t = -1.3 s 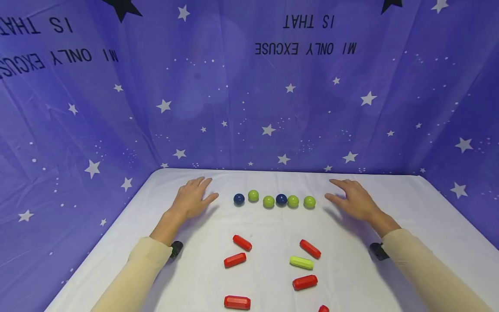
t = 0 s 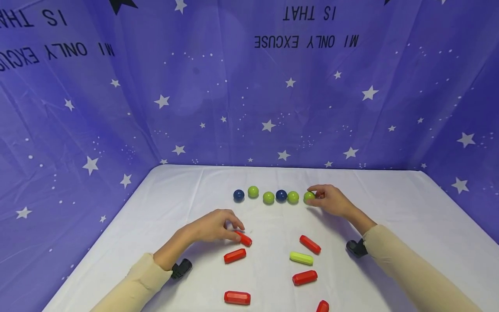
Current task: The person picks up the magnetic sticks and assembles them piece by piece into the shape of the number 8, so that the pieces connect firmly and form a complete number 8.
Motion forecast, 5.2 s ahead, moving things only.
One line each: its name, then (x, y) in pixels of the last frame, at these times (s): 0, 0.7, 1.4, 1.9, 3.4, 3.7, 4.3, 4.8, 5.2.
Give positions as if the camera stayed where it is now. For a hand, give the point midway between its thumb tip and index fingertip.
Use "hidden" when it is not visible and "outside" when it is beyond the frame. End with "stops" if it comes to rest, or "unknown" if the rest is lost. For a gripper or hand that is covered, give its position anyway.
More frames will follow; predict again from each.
red magnetic stick: (243, 238) (243, 237) (243, 235) (243, 235) (243, 234) (243, 234) (260, 219) (267, 221) (267, 221)
green magnetic ball: (310, 198) (310, 198) (310, 198) (312, 196) (280, 223) stops
left hand: (241, 238) (239, 240) (240, 238) (240, 239) (240, 238) (240, 236) (257, 222) (264, 222) (263, 223)
right hand: (307, 197) (309, 198) (310, 198) (312, 197) (280, 224) stops

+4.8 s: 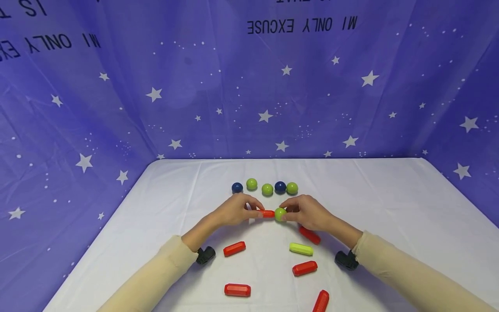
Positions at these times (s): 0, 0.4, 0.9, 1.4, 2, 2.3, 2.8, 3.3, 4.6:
dark blue magnetic ball: (237, 188) (237, 188) (237, 188) (237, 188) (237, 188) (237, 188) (238, 188) (239, 190) (249, 214)
left hand: (262, 215) (261, 216) (260, 216) (253, 203) (236, 180) (237, 186) (238, 187) (239, 188) (248, 214)

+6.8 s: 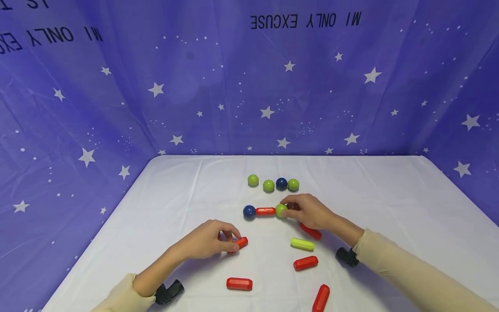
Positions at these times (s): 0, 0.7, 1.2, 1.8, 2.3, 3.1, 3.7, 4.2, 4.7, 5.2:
red magnetic stick: (238, 244) (238, 245) (239, 228) (242, 223) (244, 224) (250, 226) stops
left hand: (238, 247) (238, 247) (239, 229) (240, 223) (243, 222) (248, 224) (248, 224) (247, 208) (246, 176) (252, 180)

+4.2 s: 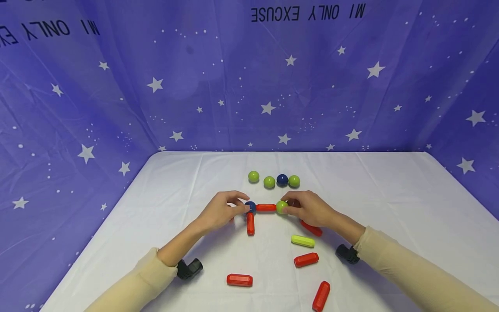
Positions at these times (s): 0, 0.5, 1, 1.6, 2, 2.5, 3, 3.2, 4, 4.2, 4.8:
green magnetic ball: (253, 177) (253, 177) (254, 178) (254, 179) (253, 179) (253, 179) (249, 177) (246, 179) (252, 226) (252, 236) (252, 243)
left hand: (247, 206) (247, 172) (253, 177) (254, 177) (253, 178) (253, 178) (248, 176) (244, 178) (252, 226) (252, 239) (252, 245)

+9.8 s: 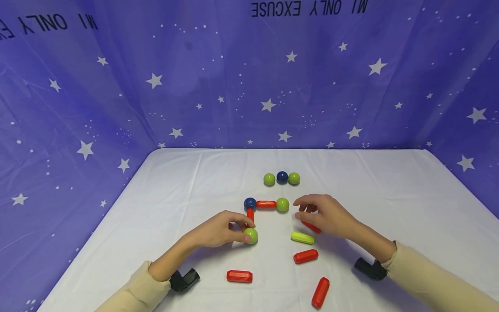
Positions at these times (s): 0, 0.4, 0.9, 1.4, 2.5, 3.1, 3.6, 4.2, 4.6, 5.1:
yellow-green magnetic stick: (302, 237) (302, 238) (303, 238) (302, 238) (304, 236) (299, 237) (289, 238) (278, 238) (275, 237) (271, 238)
right hand: (294, 214) (298, 234) (301, 238) (300, 241) (302, 240) (297, 241) (287, 242) (275, 241) (272, 241) (268, 241)

